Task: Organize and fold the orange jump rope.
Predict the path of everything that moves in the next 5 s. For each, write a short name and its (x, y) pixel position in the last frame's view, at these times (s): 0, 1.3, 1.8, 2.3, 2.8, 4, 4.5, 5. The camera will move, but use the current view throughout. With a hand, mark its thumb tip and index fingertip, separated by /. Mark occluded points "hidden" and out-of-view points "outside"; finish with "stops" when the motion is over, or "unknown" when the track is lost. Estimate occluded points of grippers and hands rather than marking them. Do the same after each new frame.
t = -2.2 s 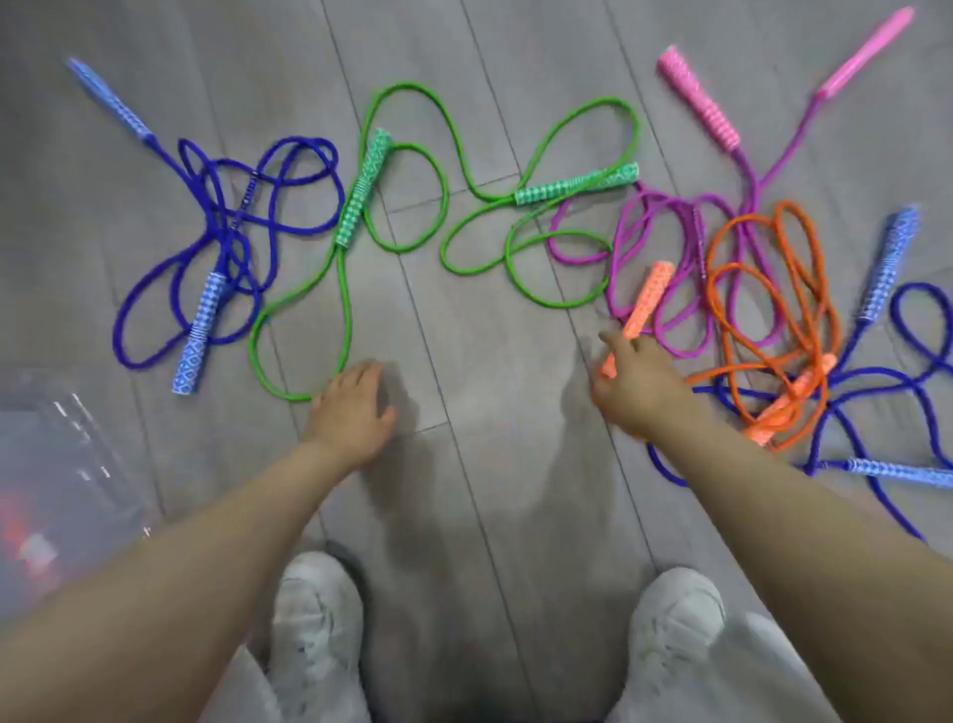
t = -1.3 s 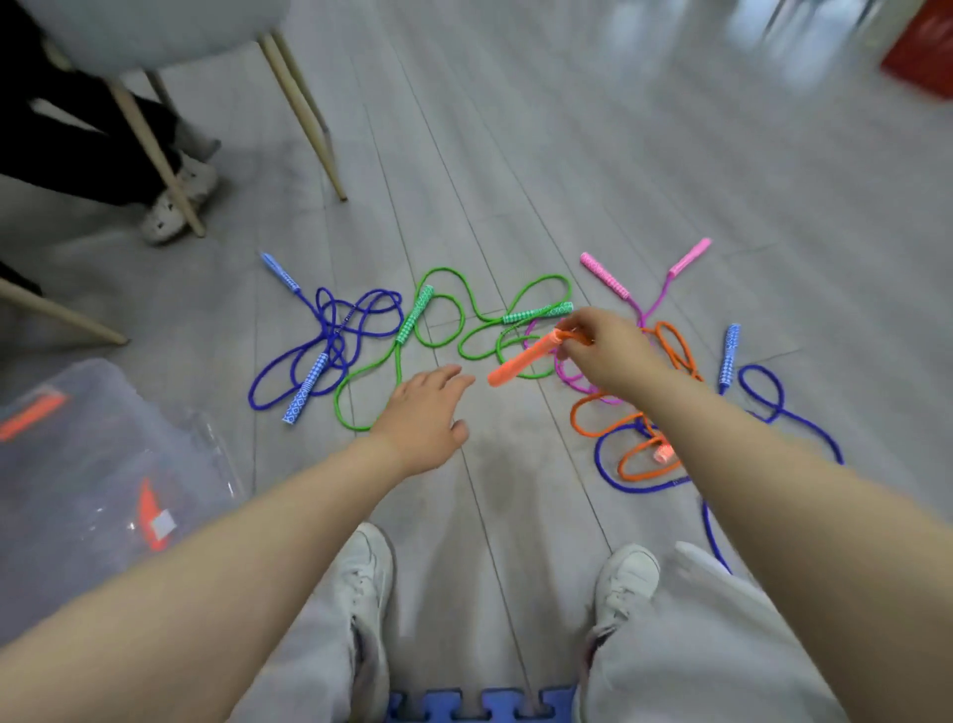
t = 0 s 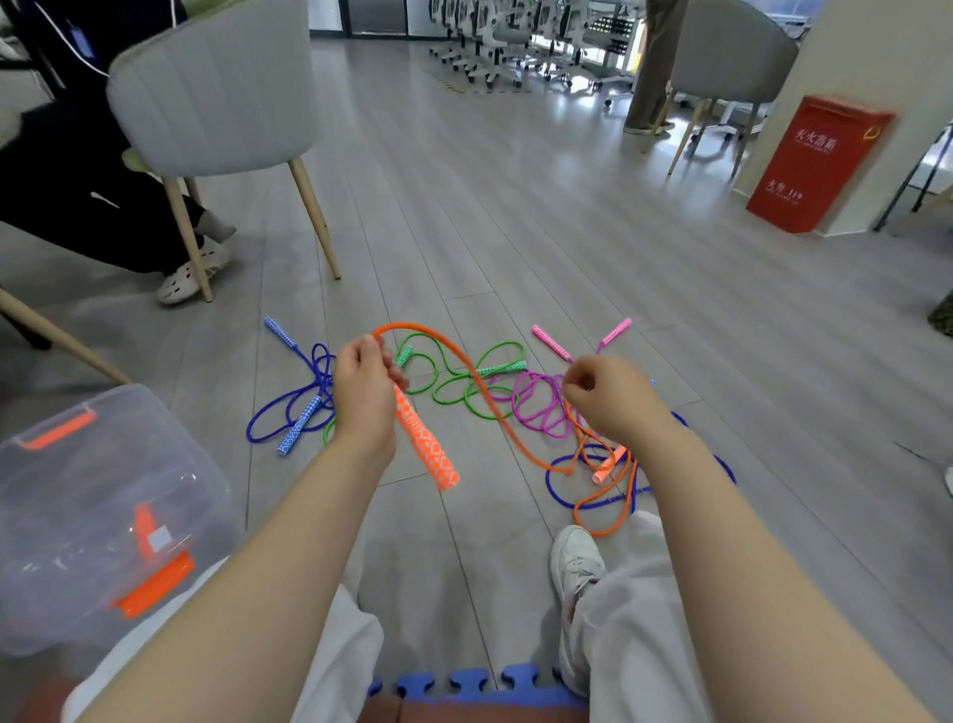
orange jump rope: (476, 376) (494, 370) (469, 373) (422, 377) (455, 386) (392, 360) (452, 372) (467, 384)
left hand: (370, 342)/(388, 345) (482, 366)/(505, 376) (457, 339)/(475, 357) (306, 321)/(321, 327) (458, 358)/(479, 374) (370, 318)/(386, 329) (451, 344)/(473, 357) (468, 358)/(491, 363)
right hand: (574, 388)/(566, 389) (512, 337)/(503, 340) (501, 342)/(469, 390) (563, 390)/(570, 403) (501, 344)/(502, 358) (581, 333)/(571, 352) (488, 351)/(480, 357) (486, 378)/(477, 374)

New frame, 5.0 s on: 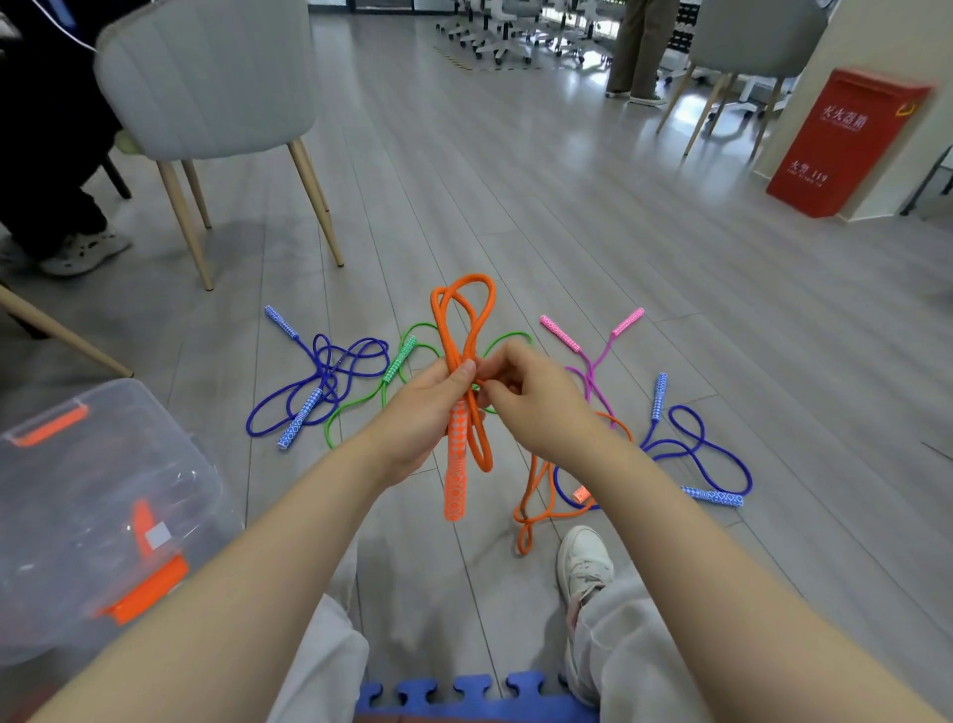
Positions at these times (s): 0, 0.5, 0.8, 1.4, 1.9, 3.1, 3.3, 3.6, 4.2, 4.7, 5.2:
orange jump rope: (471, 391) (429, 363) (353, 362) (477, 397) (473, 415) (474, 409) (478, 415) (482, 411) (485, 412) (450, 380) (457, 387)
left hand: (472, 361)/(497, 367) (404, 317)/(423, 326) (297, 322)/(313, 326) (481, 374)/(503, 381) (490, 388)/(499, 409) (482, 371)/(501, 379) (489, 379)/(507, 378) (492, 377)/(511, 388) (489, 381)/(510, 387) (442, 338)/(465, 349) (460, 355)/(479, 367)
right hand: (491, 384)/(481, 380) (513, 385)/(518, 381) (598, 370)/(609, 379) (495, 372)/(494, 369) (503, 393)/(521, 379) (535, 328)/(519, 333) (540, 326)/(522, 330) (507, 339)/(493, 346) (514, 344)/(507, 350) (475, 393)/(476, 407) (501, 353)/(479, 358)

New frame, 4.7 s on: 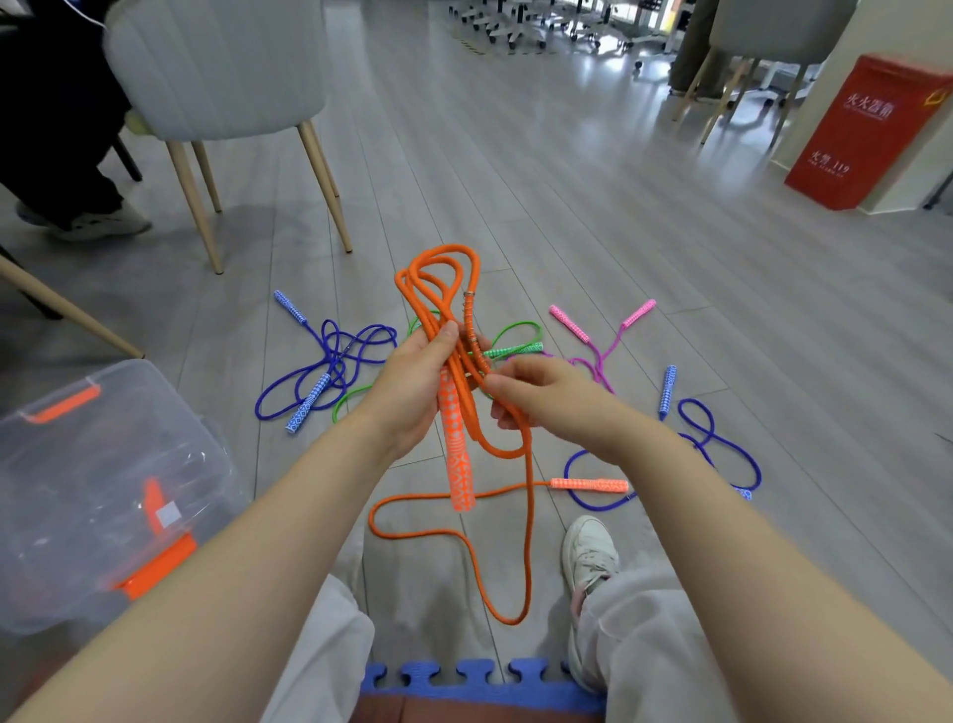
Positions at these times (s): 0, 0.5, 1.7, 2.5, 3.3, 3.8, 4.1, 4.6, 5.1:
orange jump rope: (462, 365) (469, 372) (477, 381) (434, 364) (454, 362) (481, 366) (395, 321) (458, 365) (476, 372)
left hand: (454, 322)/(478, 333) (473, 340)/(491, 352) (477, 340)/(500, 343) (412, 313)/(428, 322) (459, 331)/(481, 342) (493, 370)/(501, 374) (398, 307)/(408, 320) (467, 333)/(483, 343) (482, 340)/(500, 346)
right hand: (487, 378)/(487, 393) (513, 339)/(492, 343) (512, 343)/(497, 352) (507, 368)/(506, 359) (514, 340)/(509, 346) (504, 366)/(516, 369) (586, 349)/(584, 359) (529, 321)/(525, 327) (503, 349)/(498, 352)

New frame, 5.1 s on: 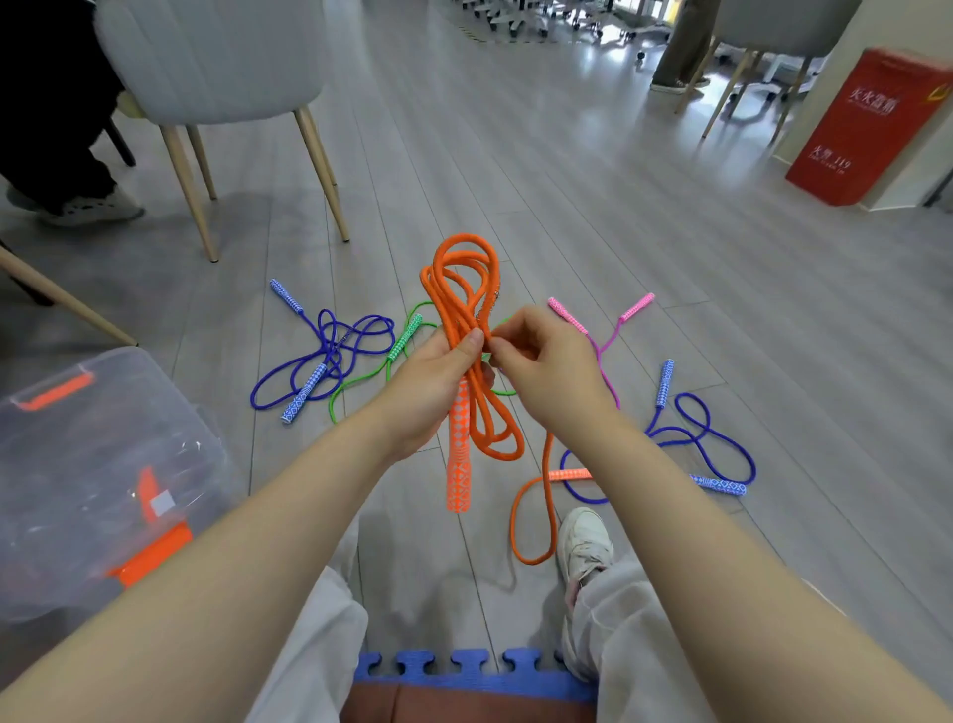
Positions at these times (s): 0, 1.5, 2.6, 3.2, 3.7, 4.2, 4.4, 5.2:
orange jump rope: (474, 362) (461, 362) (362, 316) (457, 356) (467, 374) (417, 356) (487, 420) (517, 407)
left hand: (480, 329)/(498, 336) (472, 332)/(494, 333) (356, 279)/(359, 282) (466, 327)/(481, 326) (483, 340)/(501, 342) (436, 330)/(442, 338) (494, 440)/(497, 449) (484, 406)/(495, 393)
right hand: (501, 339)/(496, 342) (504, 341)/(495, 344) (593, 321)/(586, 335) (507, 333)/(480, 325) (489, 359)/(489, 355) (503, 427)/(502, 459) (525, 434)/(527, 442) (531, 341)/(549, 366)

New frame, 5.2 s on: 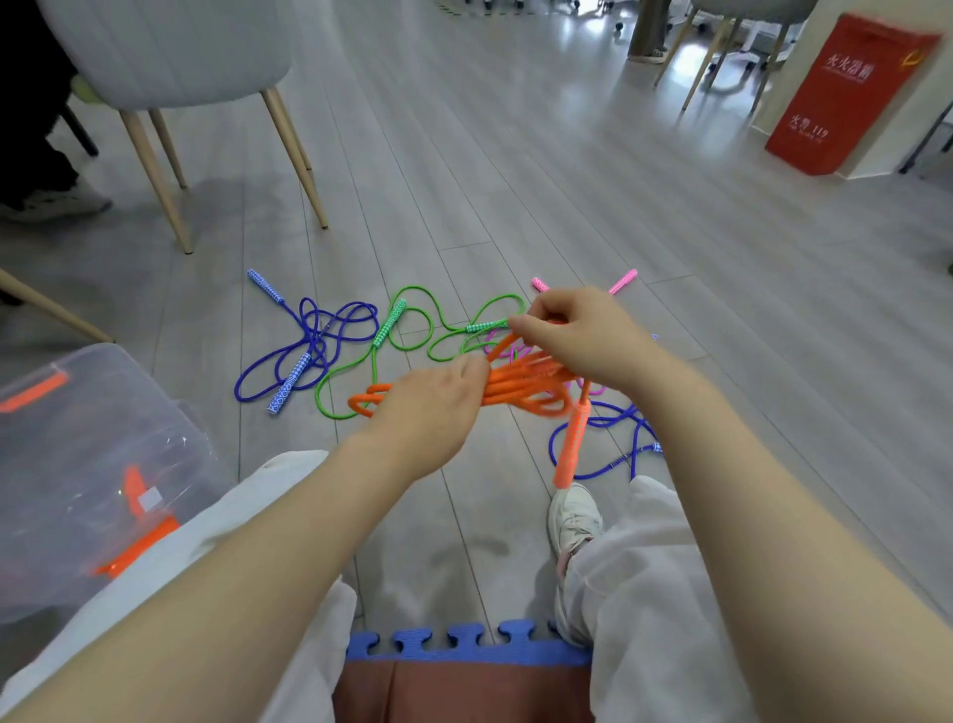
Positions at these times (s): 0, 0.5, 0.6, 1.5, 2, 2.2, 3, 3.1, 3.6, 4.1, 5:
orange jump rope: (499, 385) (447, 354) (434, 346) (477, 425) (483, 413) (477, 418) (437, 327) (432, 327) (451, 316) stops
left hand: (466, 385)/(477, 372) (445, 362)/(436, 367) (438, 352)/(434, 354) (474, 436)/(481, 398) (472, 419)/(488, 386) (465, 418)/(471, 401) (446, 344)/(429, 328) (441, 343)/(428, 328) (449, 327)/(465, 305) (448, 316)/(469, 295) (447, 316)/(454, 300)
right hand: (509, 317)/(528, 342) (463, 359)/(478, 386) (466, 375)/(459, 403) (495, 397)/(497, 399) (482, 370)/(512, 372) (479, 366)/(514, 369) (459, 352)/(458, 382) (456, 352)/(454, 381) (464, 338)/(463, 374) (437, 372)/(442, 365) (467, 390)/(447, 360)

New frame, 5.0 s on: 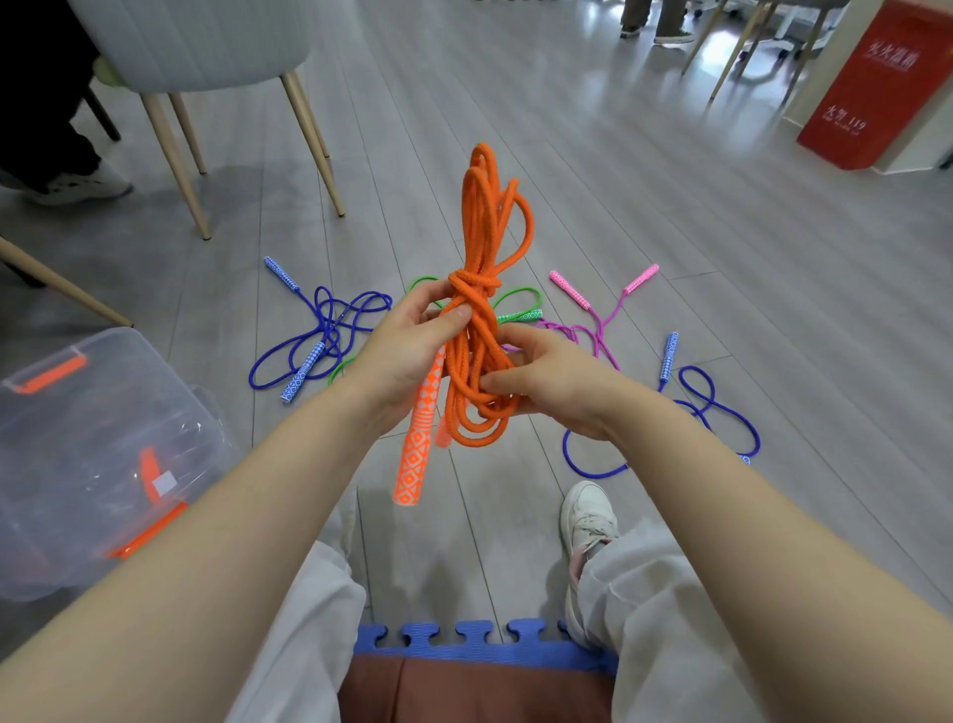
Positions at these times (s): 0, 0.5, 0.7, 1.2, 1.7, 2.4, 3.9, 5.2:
orange jump rope: (476, 306) (492, 315) (496, 340) (493, 326) (484, 306) (448, 288) (486, 316) (490, 315)
left hand: (466, 308)/(474, 292) (490, 370)/(502, 300) (500, 388)/(515, 326) (481, 361)/(504, 324) (484, 312)/(497, 302) (433, 260)/(476, 270) (478, 308)/(484, 292) (476, 296)/(486, 307)
right hand: (485, 387)/(465, 354) (491, 383)/(489, 356) (498, 391)/(499, 386) (498, 374)/(486, 369) (482, 370)/(481, 377) (513, 410)/(503, 401) (489, 330)/(463, 342) (498, 382)/(494, 332)

